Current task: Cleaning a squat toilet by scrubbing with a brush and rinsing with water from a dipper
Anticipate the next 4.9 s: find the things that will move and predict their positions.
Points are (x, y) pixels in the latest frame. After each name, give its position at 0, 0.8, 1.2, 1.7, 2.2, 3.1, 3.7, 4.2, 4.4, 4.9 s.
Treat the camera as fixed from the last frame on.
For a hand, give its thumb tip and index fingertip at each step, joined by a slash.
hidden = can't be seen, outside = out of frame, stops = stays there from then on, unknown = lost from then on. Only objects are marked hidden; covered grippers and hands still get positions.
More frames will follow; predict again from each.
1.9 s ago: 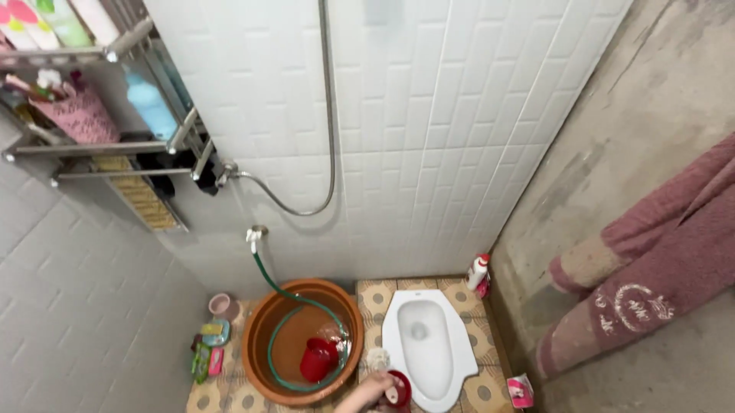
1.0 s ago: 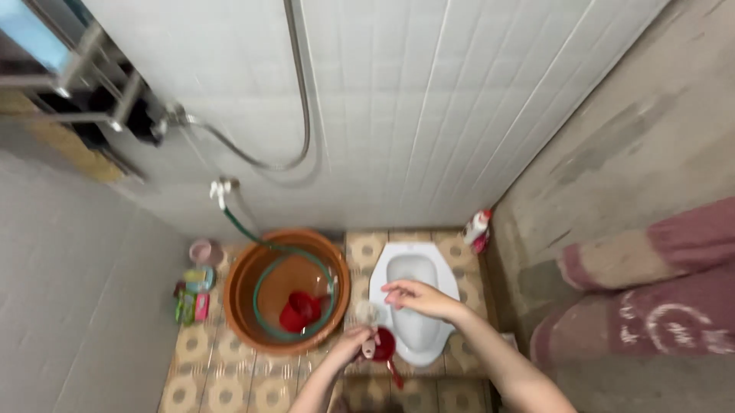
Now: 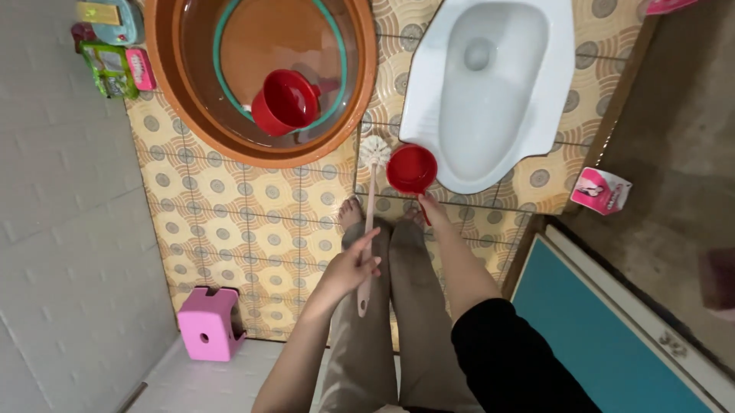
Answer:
pink-handled toilet brush: (370, 212) (463, 150) (490, 109) (385, 184) (367, 200) (473, 136) (474, 112) (433, 170) (422, 177) (392, 202)
red plastic water dipper: (411, 170) (523, 123) (604, 147) (366, 70) (338, 83) (539, 57) (588, 154) (603, 188) (608, 183) (472, 158)
left hand: (383, 264)/(385, 232) (464, 188)/(457, 178) (447, 178)/(447, 167) (368, 223)/(367, 219) (345, 226)/(346, 228) (509, 141)/(482, 153) (450, 145)/(458, 164) (415, 193)/(418, 219) (411, 200)/(412, 223) (379, 230)/(390, 246)
right hand: (416, 195)/(422, 197) (505, 185)/(512, 176) (538, 196)/(558, 191) (389, 125)/(385, 103) (346, 112)/(356, 114) (521, 128)/(519, 152) (561, 199)/(557, 199) (552, 212)/(573, 197) (561, 209)/(574, 202) (453, 210)/(459, 202)

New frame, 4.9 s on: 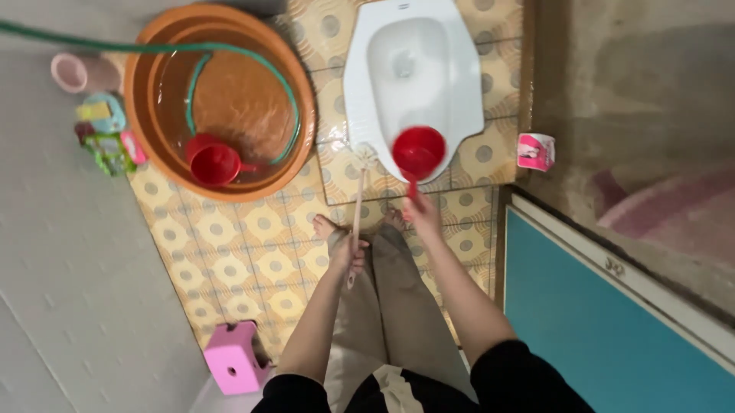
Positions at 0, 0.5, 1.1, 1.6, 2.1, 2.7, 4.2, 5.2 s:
pink-handled toilet brush: (358, 206) (343, 205) (357, 166) (351, 84) (362, 170) (338, 87) (379, 182) (379, 143)
red plastic water dipper: (418, 154) (236, 65) (236, 65) (236, 65) (236, 65) (236, 65) (262, 103) (287, 176)
left hand: (352, 232)/(366, 245) (355, 237)/(363, 239) (344, 199)/(343, 198) (295, 214)/(301, 221) (300, 172)/(302, 169) (278, 113)/(280, 112) (278, 143)/(269, 136) (294, 218)/(290, 208)
right hand: (404, 199)/(410, 192) (323, 170)/(338, 158) (376, 227)/(385, 205) (365, 141)/(367, 119) (387, 221)/(385, 200) (345, 156)/(354, 139) (395, 240)/(399, 219) (396, 208)/(400, 185)

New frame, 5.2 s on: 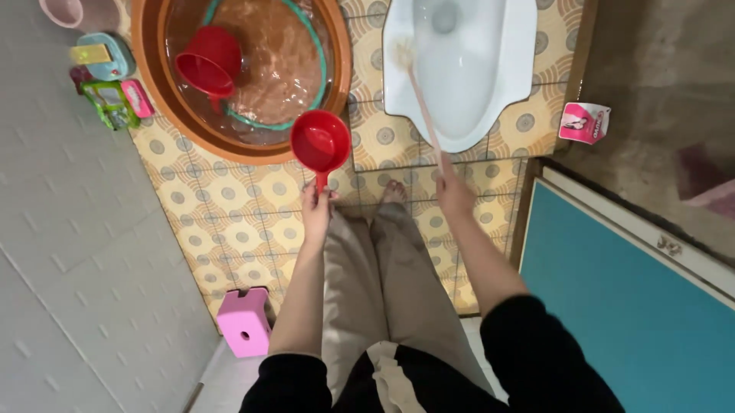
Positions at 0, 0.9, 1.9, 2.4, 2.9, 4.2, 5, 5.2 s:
pink-handled toilet brush: (423, 109) (399, 186) (419, 205) (407, 206) (375, 207) (368, 184) (412, 196) (374, 203)
red plastic water dipper: (320, 142) (307, 136) (339, 162) (328, 179) (317, 181) (298, 166) (299, 164) (308, 166)
left hand: (326, 189)/(320, 178) (302, 178)/(300, 166) (339, 201)/(337, 192) (329, 217)/(327, 207) (318, 219)/(318, 210) (292, 206)/(293, 193) (291, 203)/(294, 197) (301, 203)/(305, 197)
right hand: (438, 180)/(442, 156) (392, 239)/(403, 227) (423, 258)/(429, 246) (418, 266)/(423, 253) (389, 260)/(393, 249) (371, 244)/(378, 229) (398, 254)/(408, 236) (384, 263)/(389, 244)

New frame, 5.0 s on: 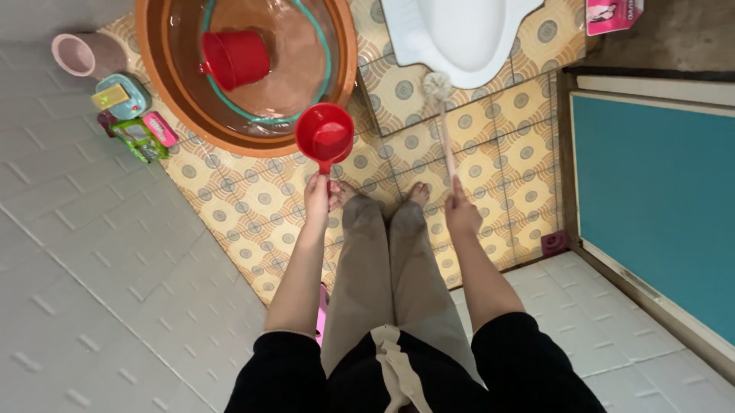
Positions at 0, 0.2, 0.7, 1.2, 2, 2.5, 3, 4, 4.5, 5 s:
pink-handled toilet brush: (446, 135) (408, 154) (414, 150) (455, 153) outside (409, 144) outside outside (421, 116) outside
red plastic water dipper: (325, 134) (335, 132) (355, 132) (362, 140) (313, 117) (320, 113) (325, 120) (373, 99) (365, 89) (353, 117)
left hand: (328, 176)/(329, 171) (337, 172)/(339, 167) (360, 172)/(363, 169) (368, 177)/(372, 176) (323, 160)/(325, 162) (324, 157)/(328, 153) (333, 164)/(337, 158) (394, 138)/(397, 137) (382, 129)/(386, 127) (368, 154)/(372, 152)
right hand: (446, 197)/(451, 177) (434, 210)/(434, 192) (434, 209)/(433, 190) (477, 214)/(475, 189) (386, 33)/(387, 8) (427, 207)/(428, 185) (376, 33)/(382, 4) outside (455, 167)/(452, 144) (400, 23)/outside

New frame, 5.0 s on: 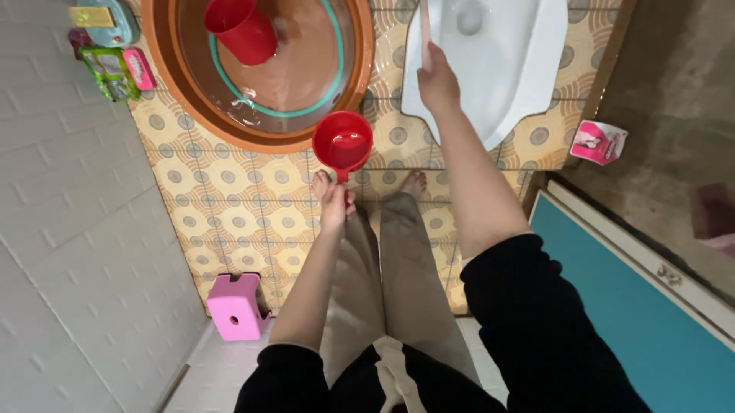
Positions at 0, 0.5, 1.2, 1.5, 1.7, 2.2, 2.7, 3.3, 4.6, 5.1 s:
pink-handled toilet brush: (425, 25) (416, 176) (421, 37) (399, 158) (399, 152) (411, 10) (413, 173) (413, 30) (446, 136) (450, 61)
red plastic water dipper: (342, 142) (339, 132) (350, 132) (337, 139) (331, 148) (356, 117) (363, 128) (359, 133) (366, 125) (366, 128)
left hand: (344, 183)/(348, 182) (342, 176)/(345, 173) (350, 180)/(356, 175) (336, 185)/(342, 179) (332, 189)/(339, 185) (356, 166)/(362, 160) (361, 169)/(368, 165) (361, 173)/(365, 172) (364, 167)/(365, 168) (370, 168)/(369, 172)
right hand: (419, 71)/(431, 45) (435, 241)/(436, 217) (417, 99)/(427, 69) (412, 230)/(416, 215) (410, 228)/(413, 205) (409, 84)/(419, 59) (423, 236)/(428, 213) (422, 107)/(431, 81) (452, 211)/(459, 187) (461, 144)/(466, 116)

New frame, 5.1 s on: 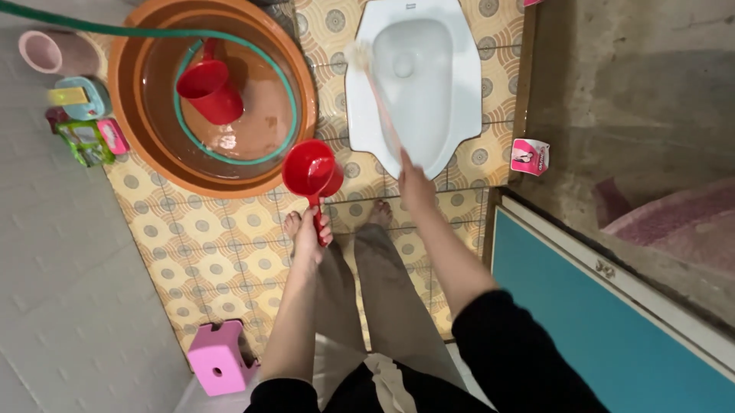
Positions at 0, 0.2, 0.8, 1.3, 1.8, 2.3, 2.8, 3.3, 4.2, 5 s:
pink-handled toilet brush: (381, 106) (383, 80) (392, 168) (387, 164) (452, 187) (481, 132) (484, 138) (490, 106) (503, 126) (490, 201)
red plastic water dipper: (311, 170) (315, 170) (318, 176) (309, 193) (318, 196) (330, 197) (358, 183) (365, 173) (360, 185) (362, 181)
left hand: (318, 204)/(319, 208) (322, 208)/(325, 207) (323, 214)/(328, 208) (310, 230)/(316, 225) (320, 231)/(324, 227) (333, 233)/(335, 230) (362, 219)/(363, 216) (372, 211)/(373, 208) (369, 221)/(369, 217) (371, 219)/(371, 216)
right hand: (403, 175)/(403, 150) (411, 144)/(409, 121) (422, 242)/(420, 218) (411, 226)/(412, 203) (452, 254)/(460, 234) (476, 196)/(485, 178) (486, 209)/(491, 179) (483, 174)/(492, 147) (490, 195)/(501, 167) (480, 264)/(491, 241)

